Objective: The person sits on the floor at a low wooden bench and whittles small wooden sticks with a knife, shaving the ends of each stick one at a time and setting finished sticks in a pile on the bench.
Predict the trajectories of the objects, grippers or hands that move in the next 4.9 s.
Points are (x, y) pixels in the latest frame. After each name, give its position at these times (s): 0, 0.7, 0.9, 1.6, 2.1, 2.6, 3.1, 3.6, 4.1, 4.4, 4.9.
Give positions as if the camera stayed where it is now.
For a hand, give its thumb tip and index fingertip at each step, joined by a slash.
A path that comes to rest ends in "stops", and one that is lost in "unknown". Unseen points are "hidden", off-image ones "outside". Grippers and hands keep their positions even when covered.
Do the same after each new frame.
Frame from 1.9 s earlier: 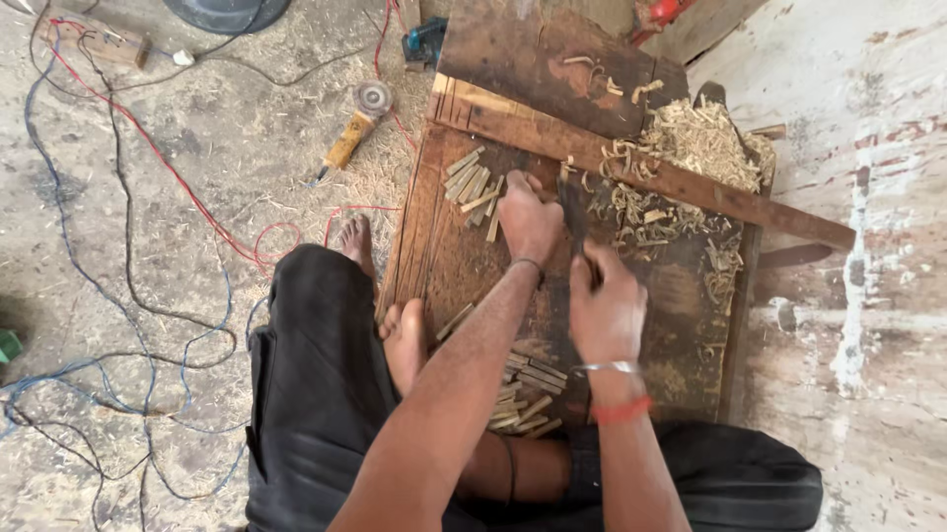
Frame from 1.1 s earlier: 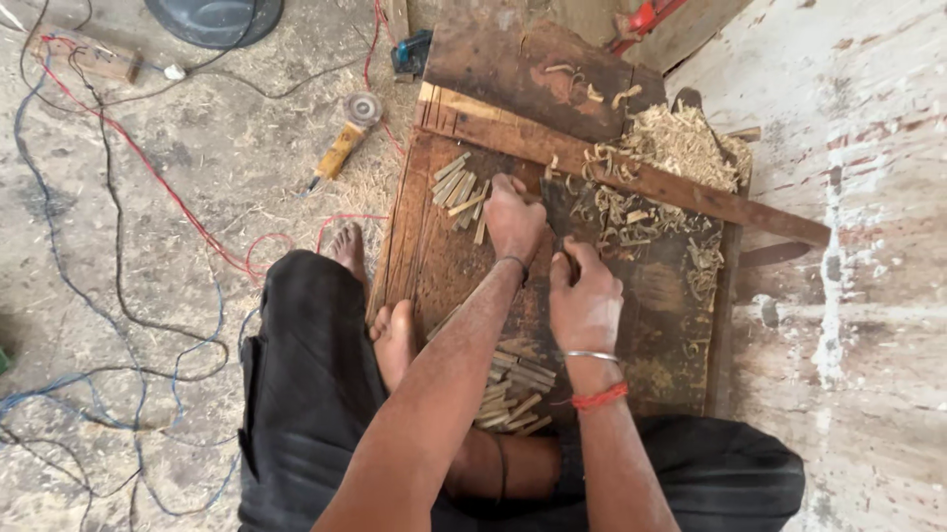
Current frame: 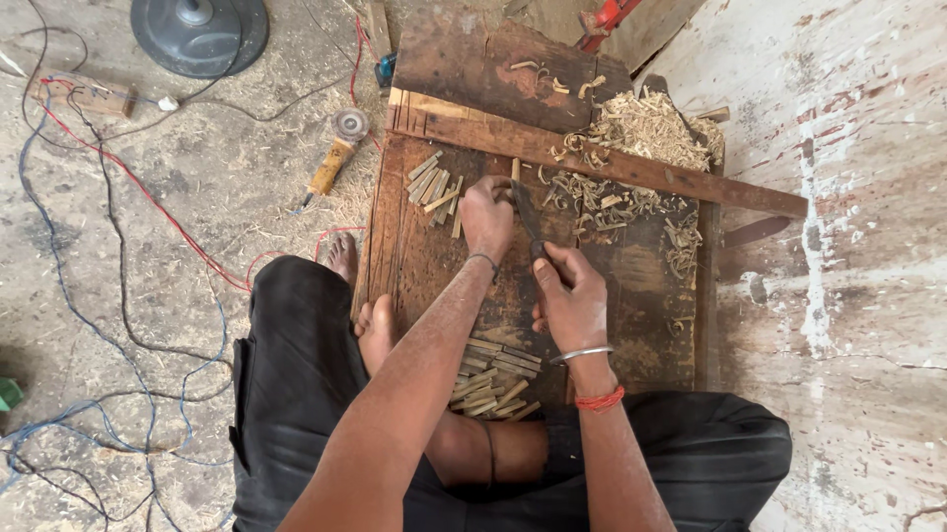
dark-bladed knife with wooden handle: (536, 241) (538, 244) (538, 243) (534, 241) (544, 242) (543, 241) (544, 241) (541, 228) (538, 234) (535, 213) (533, 212)
right hand: (540, 263)/(541, 248) (541, 266)/(543, 249) (541, 265)/(543, 248) (535, 263)/(538, 248) (546, 272)/(552, 254) (547, 269)/(555, 252) (545, 263)/(550, 247) (543, 254)/(549, 244) (536, 251)/(544, 236) (538, 232)/(545, 219) (536, 228)/(543, 221)

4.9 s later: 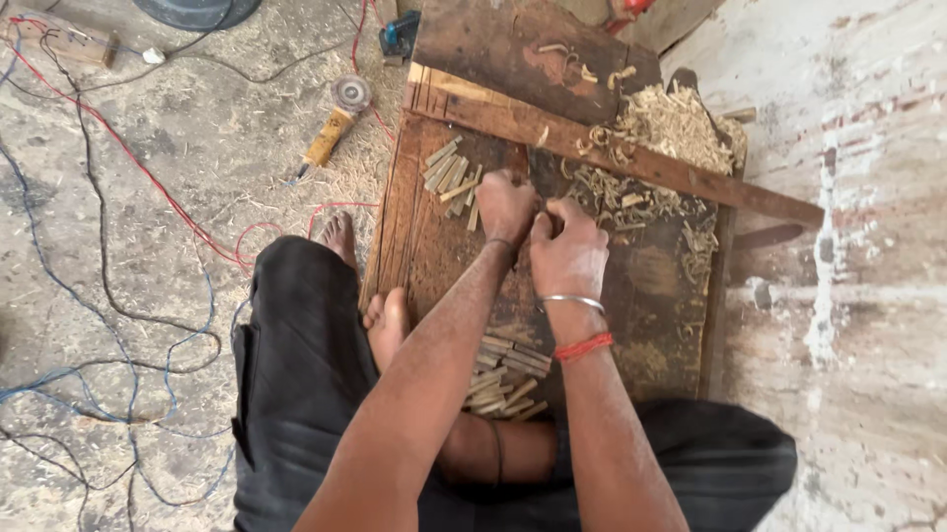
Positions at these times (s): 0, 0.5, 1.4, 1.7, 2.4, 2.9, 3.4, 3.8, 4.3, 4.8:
dark-bladed knife with wooden handle: (545, 202) (552, 228) (551, 209) (559, 235) (556, 225) (553, 206) (559, 212) (560, 226) (560, 213) (550, 204)
right hand: (547, 220)/(554, 213) (554, 249)/(557, 233) (553, 224)/(561, 209) (567, 260)/(573, 245) (559, 249)/(567, 233) (556, 228)/(563, 214) (556, 233)/(561, 222) (561, 237)/(566, 226) (559, 232)/(565, 218) (553, 222)/(559, 215)

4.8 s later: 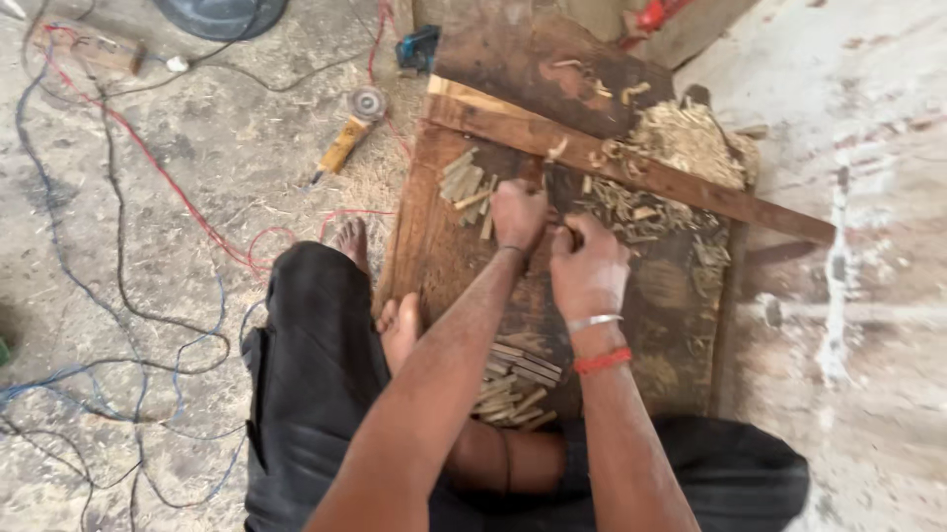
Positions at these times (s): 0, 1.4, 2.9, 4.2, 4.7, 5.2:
dark-bladed knife with wooden handle: (561, 216) (599, 261) (579, 246) (571, 247) (568, 237) (569, 233)
small wooden stick: (543, 177) (538, 173) (524, 170) (537, 174) stops
left hand: (542, 187)/(532, 193) (535, 184)/(537, 183) (524, 179)/(522, 188) (530, 191)/(528, 190) (530, 198)/(532, 191) (536, 199)/(537, 197)
right hand: (564, 234)/(570, 227) (609, 293)/(613, 274) (584, 271)/(586, 255) (574, 268)/(574, 251) (572, 261)/(578, 251) (573, 255)/(576, 245)

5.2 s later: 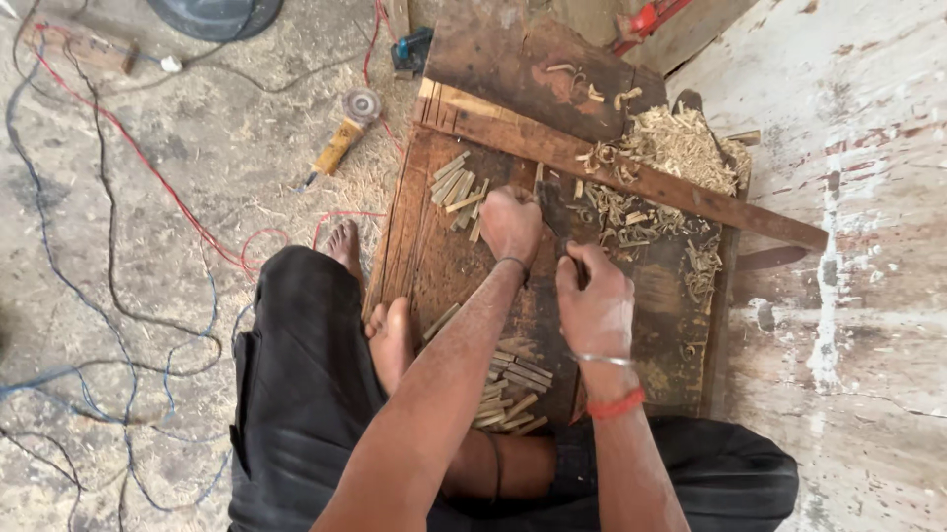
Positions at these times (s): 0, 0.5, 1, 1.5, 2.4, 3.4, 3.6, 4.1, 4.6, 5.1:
dark-bladed knife with wooden handle: (562, 236) (558, 233) (555, 224) (554, 215) (579, 243) (573, 245) (572, 245) (568, 244) stops
small wooden stick: hidden hidden hidden hidden hidden hidden hidden hidden (462, 275) (530, 263)
left hand: (530, 202)/(531, 200) (526, 204)/(531, 199) (523, 199)/(523, 192) (536, 199)/(533, 197) (527, 175)/(513, 177) (487, 282)/(483, 279) (458, 264)/(462, 262) (434, 275)/(430, 273) (461, 278)/(449, 275) (522, 242)/(531, 253)
right hand: (566, 259)/(569, 249) (560, 257)/(567, 246) (554, 242)/(560, 230) (554, 229)/(560, 224) (589, 265)/(586, 253) (582, 263)/(581, 249) (582, 264)/(580, 252) (576, 265)/(575, 252) stops

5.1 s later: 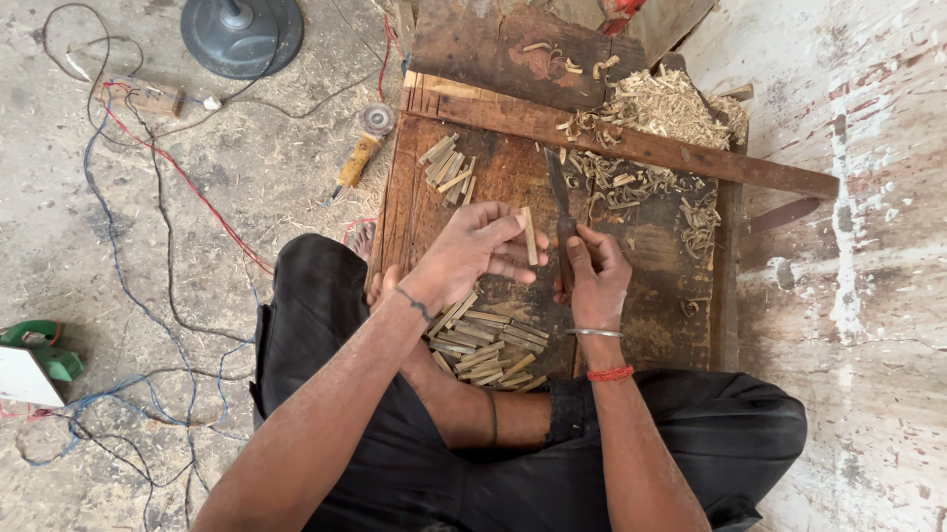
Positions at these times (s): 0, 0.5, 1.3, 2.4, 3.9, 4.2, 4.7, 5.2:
dark-bladed knife with wooden handle: (564, 220) (563, 220) (559, 222) (558, 222) (556, 234) (555, 231) (559, 243) (558, 225)
small wooden stick: (528, 236) (520, 217) (505, 202) (515, 167) (540, 167) stops
left hand: (518, 216)/(529, 227) (519, 230)/(525, 209) (503, 214)/(510, 197) (519, 181)/(516, 182) (524, 190)/(514, 183) (520, 194)/(511, 189) stops
right hand: (574, 240)/(573, 230) (571, 241)/(571, 229) (569, 242)/(570, 230) (570, 245)/(569, 234) (557, 267)/(565, 241) (556, 265)/(565, 241) (559, 268)/(568, 245) (560, 257)/(570, 236)

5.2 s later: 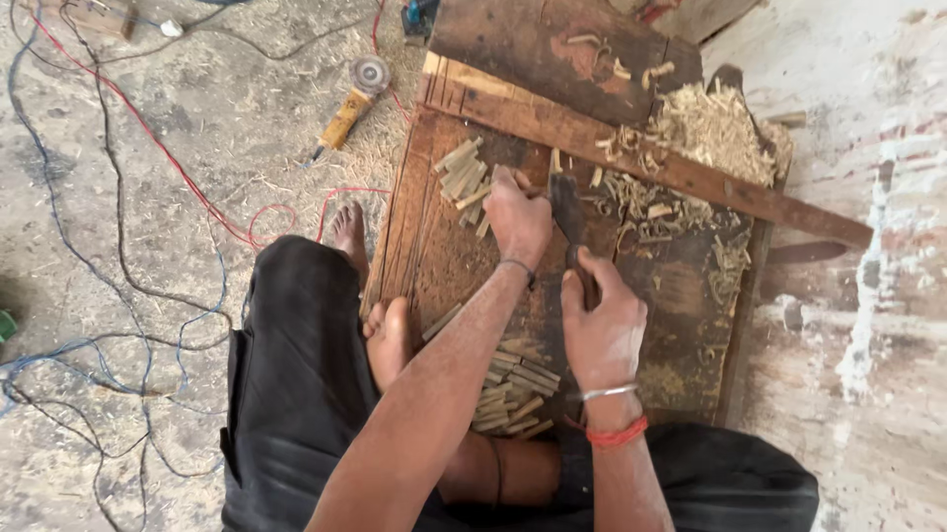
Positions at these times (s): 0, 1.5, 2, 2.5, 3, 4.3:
dark-bladed knife with wooden handle: (573, 242) (567, 234) (564, 228) (563, 229) (567, 254) (571, 213)
left hand: (527, 196)/(520, 190) (533, 189)/(522, 185) (533, 191)/(524, 180) (534, 198)/(526, 192) (533, 194)/(525, 188) (543, 185)/(528, 179)
right hand: (572, 279)/(584, 256) (565, 264)/(577, 242) (560, 260)/(571, 240) (562, 251)/(572, 235) (565, 290)/(577, 267) (567, 233)/(579, 218)

